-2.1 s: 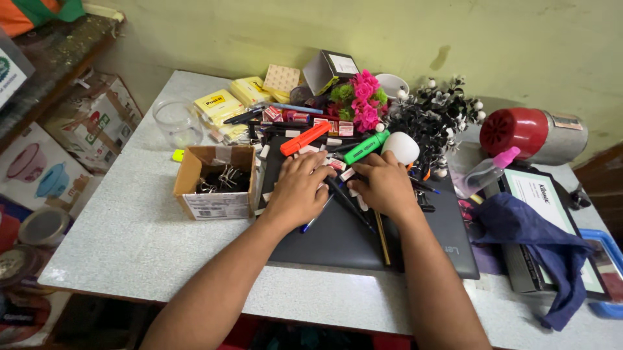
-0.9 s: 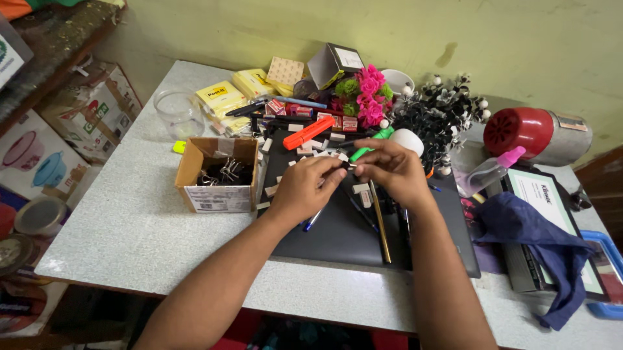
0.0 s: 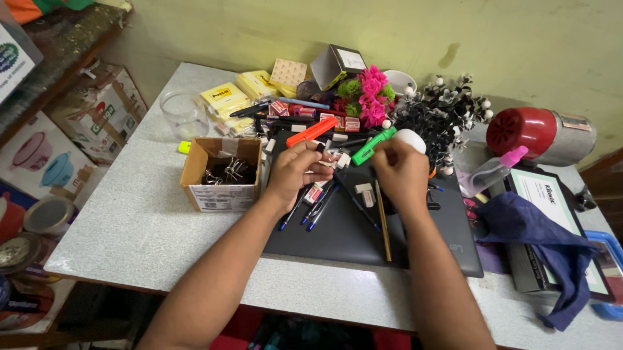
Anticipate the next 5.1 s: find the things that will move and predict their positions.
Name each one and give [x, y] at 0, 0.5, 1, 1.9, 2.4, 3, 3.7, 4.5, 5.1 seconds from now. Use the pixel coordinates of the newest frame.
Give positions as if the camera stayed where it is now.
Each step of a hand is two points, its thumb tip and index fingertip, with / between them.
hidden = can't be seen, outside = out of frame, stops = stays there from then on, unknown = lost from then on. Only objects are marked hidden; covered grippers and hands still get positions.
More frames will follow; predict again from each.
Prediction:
green highlighter: [372, 147] [372, 147] [372, 147] [372, 147] [372, 147] [372, 147] [372, 147] [372, 147] [391, 143]
black binder clip: [328, 162] [339, 156] [337, 157] [337, 163] [241, 167] hidden hidden hidden hidden
black binder clip: hidden hidden hidden [326, 150] [320, 148] [313, 146] [241, 171] hidden hidden
black pen with blue tip: [358, 202] [358, 202] [358, 202] [358, 202] [358, 202] [358, 202] [358, 202] [350, 212] [337, 220]
blue ballpoint pen: [322, 206] [322, 206] [322, 206] [322, 206] [322, 206] [322, 206] [328, 213] [334, 219] [318, 221]
left hand: [316, 153]/[322, 153] [337, 161]/[333, 159] [330, 155]/[327, 154] [319, 153]/[321, 136] [332, 164]/[326, 143] [323, 152]/[310, 126] [347, 199]/[350, 173] [346, 189]/[339, 181] [359, 156]/[351, 147]
right hand: [379, 150]/[377, 152] [352, 153]/[347, 152] [346, 159]/[343, 150] [344, 160]/[344, 155] [254, 177]/[255, 161] [320, 147]/[321, 135] [256, 184]/[243, 163] [394, 168]/[381, 160] [381, 171]/[369, 156]

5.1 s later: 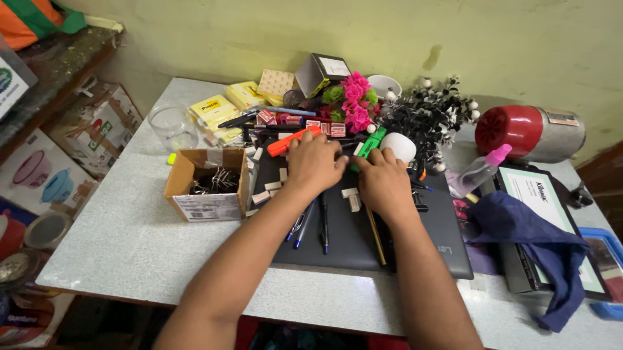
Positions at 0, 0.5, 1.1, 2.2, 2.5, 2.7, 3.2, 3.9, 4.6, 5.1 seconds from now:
gold pen: [375, 232] [375, 232] [375, 232] [375, 232] [375, 232] [375, 232] [375, 232] [375, 232] [358, 231] [358, 232]
green highlighter: [368, 147] [367, 148] [347, 150] stops
black binder clip: hidden hidden [339, 166] [325, 177] [324, 179] [321, 177] [309, 159] [309, 164] [288, 174] [295, 176]
small blue sharpener: hidden hidden hidden hidden hidden hidden hidden [351, 187] [329, 184] [329, 184]
left hand: [343, 161]/[335, 153] [340, 161]/[338, 153] [334, 160]/[336, 161] [318, 181]/[320, 174] [317, 183]/[319, 174] [316, 180]/[317, 168] [307, 162]/[310, 150] [308, 171]/[312, 158] [305, 174]/[307, 162] [310, 178]/[316, 168]
right hand: [365, 175]/[353, 161] [362, 170]/[355, 153] [345, 163]/[340, 157] [334, 168]/[334, 168] [333, 169]/[328, 170] [335, 167]/[327, 167] [361, 150]/[354, 134] [360, 184]/[354, 176] [356, 184]/[354, 166] [363, 190]/[361, 158]

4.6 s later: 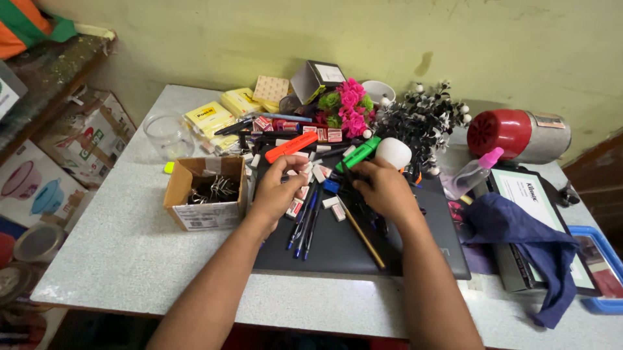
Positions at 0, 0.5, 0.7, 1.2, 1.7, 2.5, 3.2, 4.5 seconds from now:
green highlighter: [358, 154] [358, 154] [358, 154] [358, 154] [358, 154] [346, 161] [353, 159] [364, 156]
black pen: hidden hidden [340, 168] [302, 175] hidden hidden [292, 178] [292, 178]
left hand: [306, 177]/[306, 164] [311, 180]/[316, 170] [322, 185]/[317, 169] [307, 195]/[307, 162] [294, 180]/[304, 165] [339, 180]/[339, 160] [345, 186]/[344, 158] [331, 163]/[331, 157]
right hand: [355, 185]/[354, 167] [363, 191]/[359, 159] [333, 181]/[343, 151] [371, 169]/[365, 157] [346, 188]/[341, 172] [350, 189]/[343, 175] [364, 162]/[360, 155] [345, 169]/[343, 158]

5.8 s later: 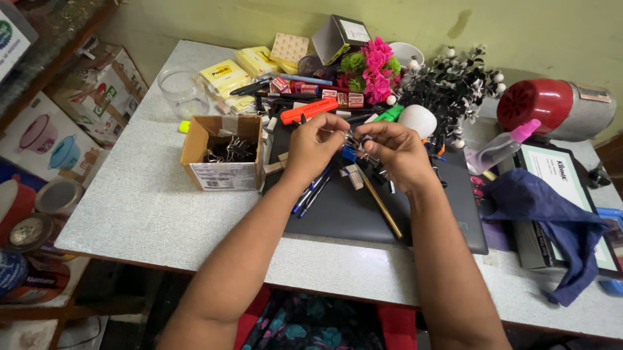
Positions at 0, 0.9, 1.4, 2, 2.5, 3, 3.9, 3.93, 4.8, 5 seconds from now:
black binder clip: [357, 142] [352, 133] [261, 94] hidden hidden hidden hidden hidden hidden hidden
left hand: [342, 133]/[344, 128] [348, 133]/[344, 118] [261, 114]/[256, 94] [384, 162]/[380, 155] [377, 165]/[376, 155] [359, 124]/[366, 119] [362, 123]/[366, 114] [362, 124]/[367, 116] [358, 131]/[363, 122] [359, 130]/[364, 120]
right hand: [365, 144]/[360, 130] [357, 139]/[362, 125] [381, 126]/[380, 114] [416, 128]/[412, 126] [398, 157]/[398, 144] [389, 135]/[384, 115] [373, 134]/[373, 119] [373, 133]/[373, 119] [372, 138]/[370, 123] [368, 138]/[369, 126]

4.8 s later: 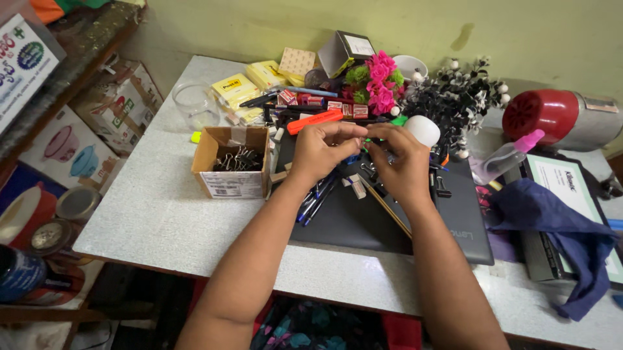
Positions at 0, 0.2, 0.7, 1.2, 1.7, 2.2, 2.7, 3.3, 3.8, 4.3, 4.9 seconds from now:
gold pen: [386, 207] [386, 207] [386, 207] [386, 207] [404, 221] [357, 223] stops
black binder clip: [365, 142] [365, 142] [273, 111] hidden hidden hidden hidden hidden hidden hidden hidden
left hand: [358, 141]/[363, 132] [358, 139]/[363, 130] [276, 120]/[270, 110] [368, 167]/[365, 149] [411, 206]/[401, 160] [369, 165]/[378, 161] [364, 145]/[363, 133] [348, 136]/[350, 122] [351, 136]/[351, 124] [349, 133]/[354, 121] [354, 143]/[359, 141]
right hand: [370, 147]/[369, 133] [367, 147]/[368, 135] [379, 139]/[380, 119] [518, 131]/[472, 109] [471, 117]/[457, 112] [391, 172]/[382, 156] [372, 149]/[368, 138] [369, 147]/[365, 140] [366, 146]/[365, 137] [368, 143]/[367, 136] [374, 139]/[369, 134]

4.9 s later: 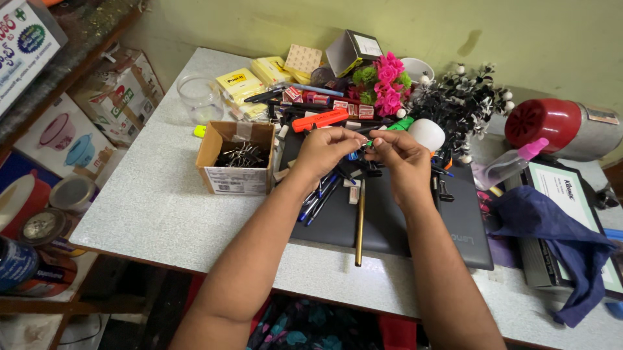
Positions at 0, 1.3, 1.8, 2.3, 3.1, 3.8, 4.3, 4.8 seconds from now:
left hand: [358, 143]/[363, 141] [357, 137]/[355, 135] [358, 137]/[354, 137] [359, 138]/[357, 137] [364, 142]/[362, 144] [365, 143]/[361, 145] [253, 126]/[246, 134] [358, 148]/[367, 121]
right hand: [379, 140]/[373, 134] [368, 151]/[371, 133] [368, 151]/[370, 135] [367, 149]/[370, 134] [364, 151]/[368, 136] [365, 151]/[368, 136] [378, 145]/[375, 135] [389, 158]/[384, 148]

